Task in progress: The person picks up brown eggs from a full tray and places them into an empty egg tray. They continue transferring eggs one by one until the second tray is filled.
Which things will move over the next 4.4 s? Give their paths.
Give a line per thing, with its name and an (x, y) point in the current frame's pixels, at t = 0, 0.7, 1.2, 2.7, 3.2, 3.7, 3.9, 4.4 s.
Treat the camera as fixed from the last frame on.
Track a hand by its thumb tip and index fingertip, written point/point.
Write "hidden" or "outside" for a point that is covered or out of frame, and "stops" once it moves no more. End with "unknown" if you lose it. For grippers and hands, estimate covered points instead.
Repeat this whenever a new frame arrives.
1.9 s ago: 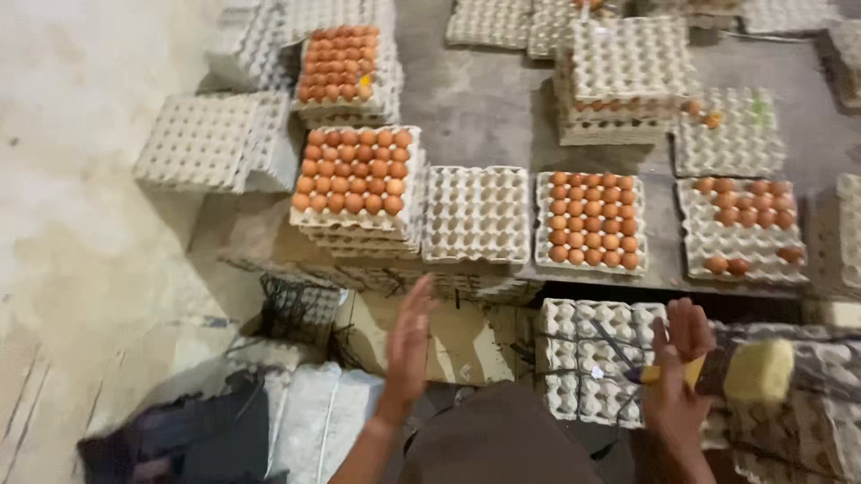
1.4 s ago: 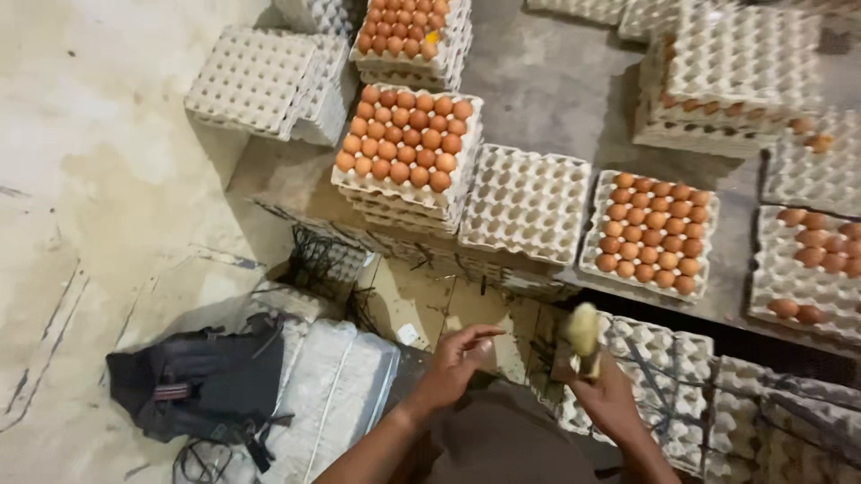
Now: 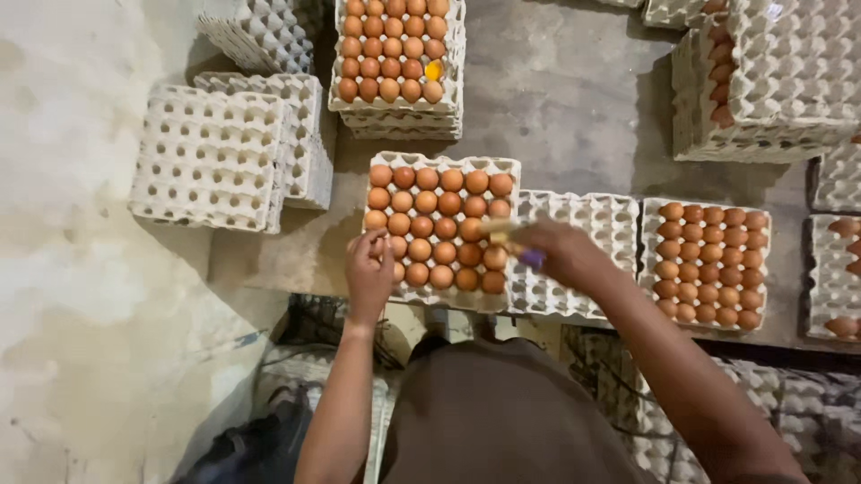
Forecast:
brush with yellow and purple handle: (511, 245) (507, 195) (501, 215) (470, 250) (456, 252) (461, 187) (430, 271) (439, 188)
left hand: (388, 245)/(386, 233) (362, 246)/(365, 230) (362, 244)/(365, 228) (359, 239)/(365, 229) (363, 244)/(371, 246) (364, 231)/(369, 217) (360, 229)/(368, 219) (365, 236)/(373, 247)
right hand: (522, 256)/(510, 239) (510, 216)/(503, 202) (497, 211)/(491, 201) (470, 247)/(480, 246) (457, 280)/(448, 270) (467, 207)/(462, 180) (443, 280)/(432, 270) (453, 213)/(441, 190)

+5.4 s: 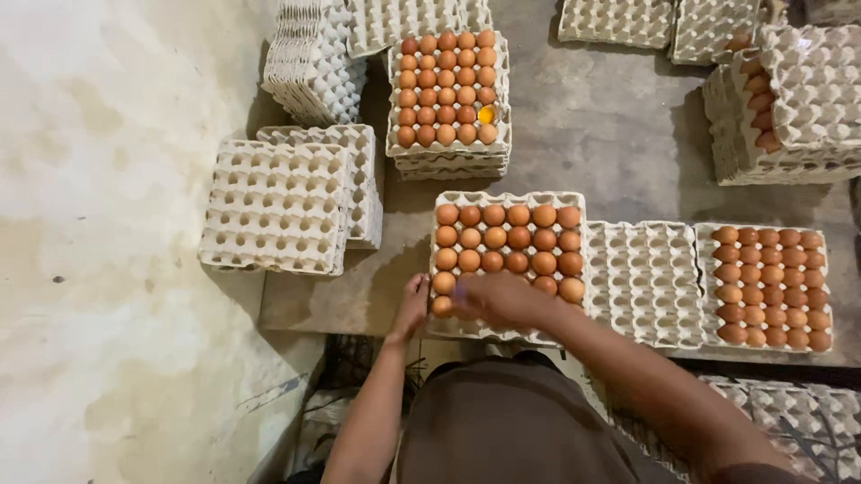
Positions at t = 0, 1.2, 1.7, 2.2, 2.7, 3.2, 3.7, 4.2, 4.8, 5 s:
brush with yellow and purple handle: (461, 296) (466, 220) (470, 233) (462, 322) (524, 246) (569, 227) (571, 307) (573, 239) (494, 205) (476, 276)
right hand: (461, 316)/(462, 302) (476, 229)/(468, 221) (467, 231)/(474, 233) (469, 329)/(460, 319) (536, 262)/(521, 252) (573, 232)/(584, 229) (569, 319)/(578, 315) (583, 274)/(572, 257) (504, 210)/(495, 198) (488, 288)/(479, 282)

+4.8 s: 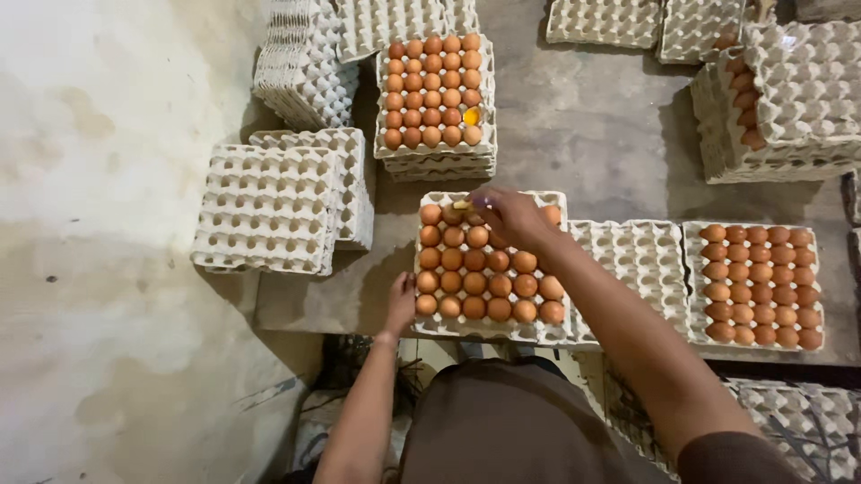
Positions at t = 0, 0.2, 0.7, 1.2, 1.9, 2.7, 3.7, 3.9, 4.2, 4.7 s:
brush with yellow and purple handle: (471, 204) (452, 274) (507, 203) (458, 273) (444, 282) (547, 252) (515, 214) (475, 293) (476, 246) (523, 261)
left hand: (410, 273)/(417, 283) (408, 273)/(416, 282) (409, 274)/(419, 281) (407, 269)/(415, 271) (408, 268)/(415, 271) (410, 270)/(417, 273) (408, 272)/(417, 276) (411, 272)/(418, 276) (431, 262)/(441, 247) (531, 262)/(521, 258)
right hand: (480, 209)/(472, 197) (464, 285)/(455, 280) (517, 221)/(507, 201) (459, 265)/(453, 267) (440, 260)/(456, 283) (554, 260)/(556, 250) (524, 228)/(514, 206) (489, 308)/(479, 302) (480, 249)/(478, 247) (543, 246)/(536, 250)

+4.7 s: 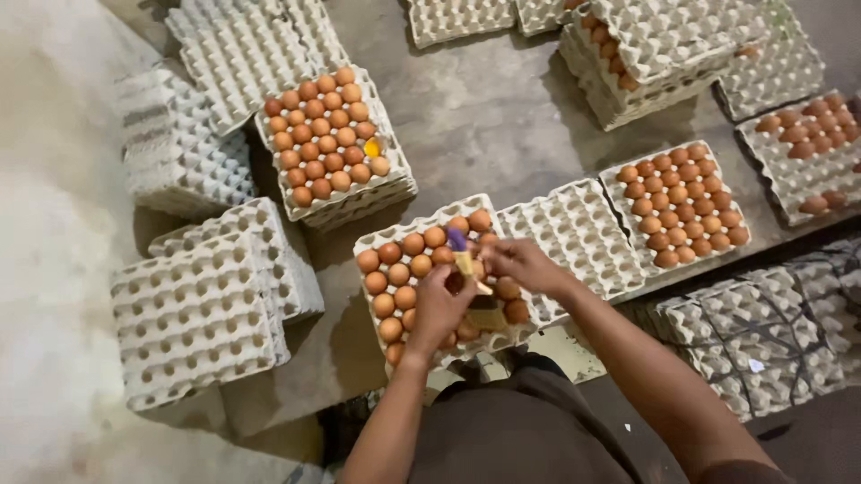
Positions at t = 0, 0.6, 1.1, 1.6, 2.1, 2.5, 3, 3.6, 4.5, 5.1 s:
brush with yellow and purple handle: (472, 278) (459, 262) (532, 237) (576, 242) (587, 235) (434, 308) (330, 320) hidden hidden hidden
brown egg: (479, 221) (473, 225) (546, 219) (587, 204) (593, 197) stops
brown egg: (459, 225) (459, 225) (459, 225) (459, 225) (459, 225) (459, 225) (460, 233) (472, 224) (570, 210) (574, 206)
left hand: (479, 278)/(469, 275) (463, 245)/(460, 254) (530, 228)/(535, 221) (588, 244)/(585, 245) (604, 251)/(599, 252) (442, 308)/(441, 315) (331, 308)/(328, 306) (352, 322)/(350, 329) (589, 275)/(587, 265) (562, 272)/(565, 259)
right hand: (484, 258)/(480, 263) (474, 238)/(469, 215) (556, 213)/(545, 214) (579, 209)/(593, 196) (586, 239)/(575, 243) (514, 272)/(502, 235) (466, 242)/(463, 222) (476, 233)/(476, 208) (563, 216)/(573, 202) (537, 241)/(525, 222)

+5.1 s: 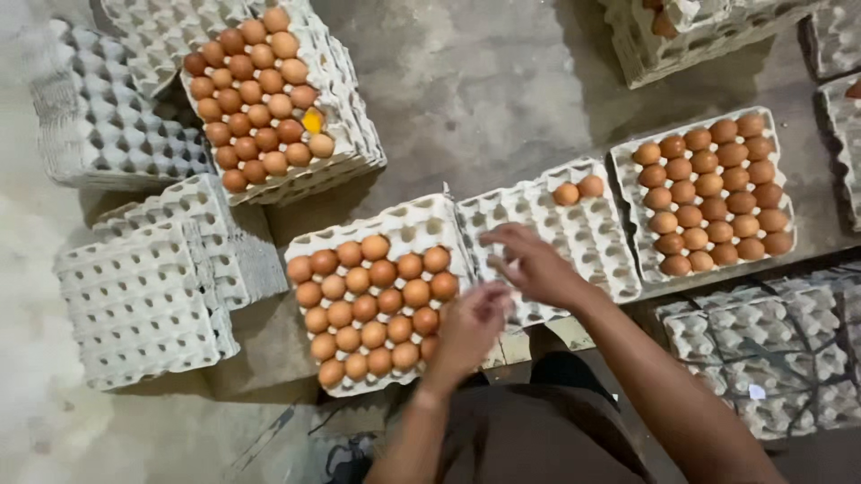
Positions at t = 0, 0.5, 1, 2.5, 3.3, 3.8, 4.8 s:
brown egg: (436, 259) (426, 260) (496, 228) (539, 198) stops
brown egg: (444, 286) (444, 286) hidden (441, 290) (530, 210) (513, 207) (518, 205)
left hand: (504, 314)/(513, 295) (406, 252)/(414, 242) (464, 257)/(475, 239) (416, 302)/(430, 293) (528, 389)/(524, 398) (510, 389)/(510, 393) (445, 394)/(443, 388)
right hand: (488, 261)/(475, 237) (435, 267)/(430, 259) (490, 252)/(499, 219) (452, 307)/(439, 279) (527, 225)/(527, 195) (509, 210)/(516, 200) (458, 321)/(444, 289)

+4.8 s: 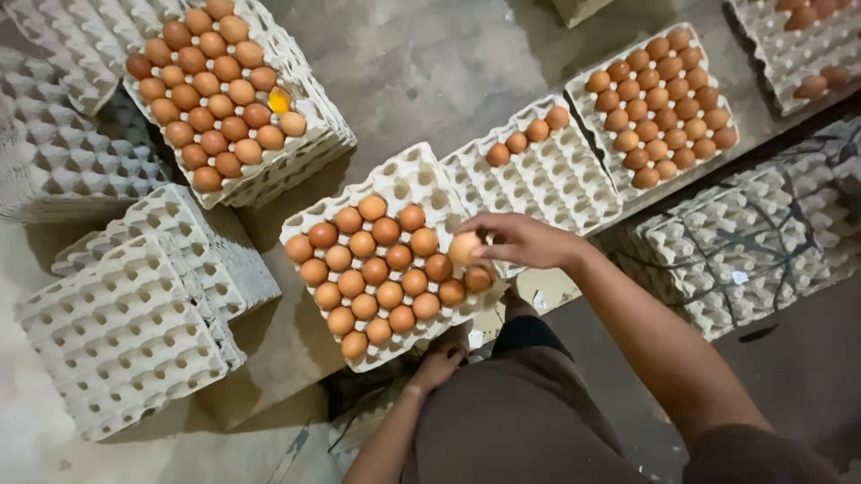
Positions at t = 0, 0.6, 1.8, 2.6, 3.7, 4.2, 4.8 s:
light brown egg: (465, 249) (464, 166) (477, 167) stops
brown egg: (410, 218) (410, 218) (405, 221) (496, 199) (453, 182) (462, 177) (462, 177)
brown egg: (478, 280) (478, 280) (478, 280) (478, 280) (478, 280) (478, 282) (577, 158)
left hand: (465, 352)/(460, 352) (479, 357)/(482, 363) (447, 349)/(442, 357) (432, 341)/(444, 323) (436, 315)/(433, 334) (452, 318)/(452, 344) (435, 335)/(440, 338)
right hand: (473, 252)/(453, 227) (459, 178)/(463, 159) (435, 218)/(395, 222) (518, 190)/(488, 174) (463, 199)/(450, 176) (485, 294)/(473, 266) (567, 166)/(583, 148)

